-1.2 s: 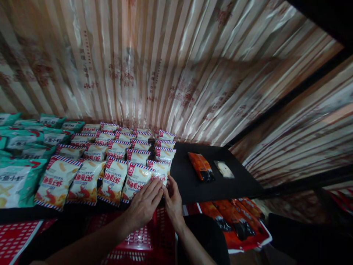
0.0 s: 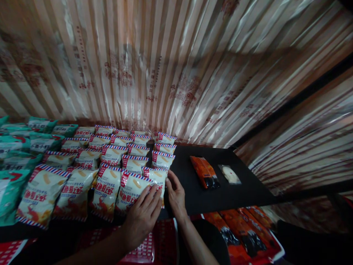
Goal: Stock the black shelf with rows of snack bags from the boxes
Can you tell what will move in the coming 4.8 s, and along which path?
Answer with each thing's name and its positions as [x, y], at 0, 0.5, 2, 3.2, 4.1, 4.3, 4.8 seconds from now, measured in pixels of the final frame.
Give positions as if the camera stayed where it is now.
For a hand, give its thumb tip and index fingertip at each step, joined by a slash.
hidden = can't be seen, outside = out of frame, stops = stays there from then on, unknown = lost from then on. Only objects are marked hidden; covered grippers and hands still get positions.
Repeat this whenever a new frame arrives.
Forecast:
left hand: [158, 211]/[162, 200] [159, 210]/[162, 200] [157, 161]/[161, 155] [157, 154]/[158, 156] [156, 145]/[157, 147] stops
right hand: [167, 179]/[168, 171] [167, 175]/[167, 166] [177, 165]/[167, 160] [182, 156]/[178, 153] [171, 156]/[166, 152] [172, 155]/[166, 151] [179, 152]/[172, 149]

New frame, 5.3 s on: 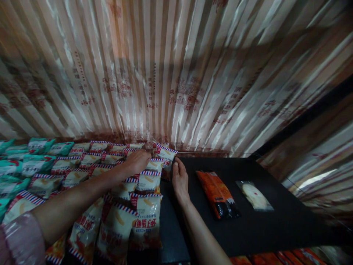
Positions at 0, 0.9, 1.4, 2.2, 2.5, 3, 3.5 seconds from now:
white shrimp snack bag with striped edges: [166, 155] [160, 151] [156, 152] [154, 152] stops
left hand: [148, 159]/[149, 163] [147, 154]/[151, 158] [144, 150]/[147, 153] [147, 153]/[150, 156] [146, 152]/[148, 155] [142, 147]/[147, 148] [142, 145]/[147, 146]
right hand: [176, 163]/[175, 158] [167, 165]/[165, 159] [165, 165]/[162, 159] [164, 165]/[160, 159] [171, 161]/[166, 157] [168, 158]/[165, 154] unknown

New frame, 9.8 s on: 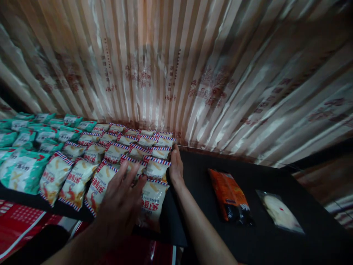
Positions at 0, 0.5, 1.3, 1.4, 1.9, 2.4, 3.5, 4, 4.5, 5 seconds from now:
white shrimp snack bag with striped edges: [152, 204] [152, 204] [151, 198] [150, 198] [150, 198] [151, 197] [150, 197] [148, 199] [149, 197] [149, 196]
white shrimp snack bag with striped edges: [123, 198] [123, 198] [122, 196] [122, 195] [122, 198] [121, 201] [121, 201] [122, 193] stops
left hand: [136, 197]/[147, 180] [134, 234]/[131, 217] [131, 221]/[129, 202] [131, 222]/[130, 202] [115, 231]/[113, 211] [105, 230]/[106, 208] [93, 224]/[90, 202] [127, 216]/[126, 198] [127, 211]/[126, 194] [132, 213]/[134, 195]
right hand: [176, 151]/[176, 145] [180, 173]/[180, 163] [148, 211]/[165, 190] [147, 210]/[164, 190] [148, 207]/[168, 190] [147, 208]/[165, 190] [145, 207]/[165, 189] [146, 207]/[167, 189] [145, 205]/[166, 187] [146, 204]/[166, 186]

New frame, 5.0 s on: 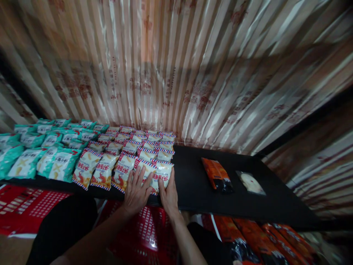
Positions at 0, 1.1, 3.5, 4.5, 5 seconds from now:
white shrimp snack bag with striped edges: [143, 174] [144, 175] [142, 182] stops
orange and black snack pack: [217, 175] [217, 175] [219, 196] [220, 202] [221, 205]
left hand: [152, 187]/[153, 173] [159, 190]/[163, 178] [213, 200]/[194, 190] [213, 201]/[202, 194] [213, 200]/[201, 197]
right hand: [161, 180]/[173, 168] [173, 181]/[177, 170] [224, 213]/[224, 203] [245, 204]/[239, 201] [247, 209]/[242, 207]

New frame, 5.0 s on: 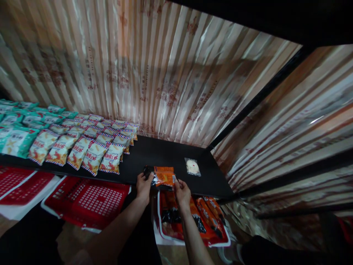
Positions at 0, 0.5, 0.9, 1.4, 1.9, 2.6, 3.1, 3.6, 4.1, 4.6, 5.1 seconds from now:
orange and black snack pack: [159, 177] [160, 178] [158, 179] [157, 181] [157, 181] [157, 183] [157, 183] [158, 185] [161, 185] [163, 190] [164, 192]
right hand: [175, 179]/[176, 180] [174, 186]/[175, 188] [170, 191]/[172, 193] [165, 197]/[167, 197] [164, 194]/[166, 195] [163, 199]/[166, 201] [171, 195]/[171, 193] [169, 191]/[167, 190] [168, 193]/[167, 189] [169, 199]/[170, 197] [171, 201]/[170, 200]

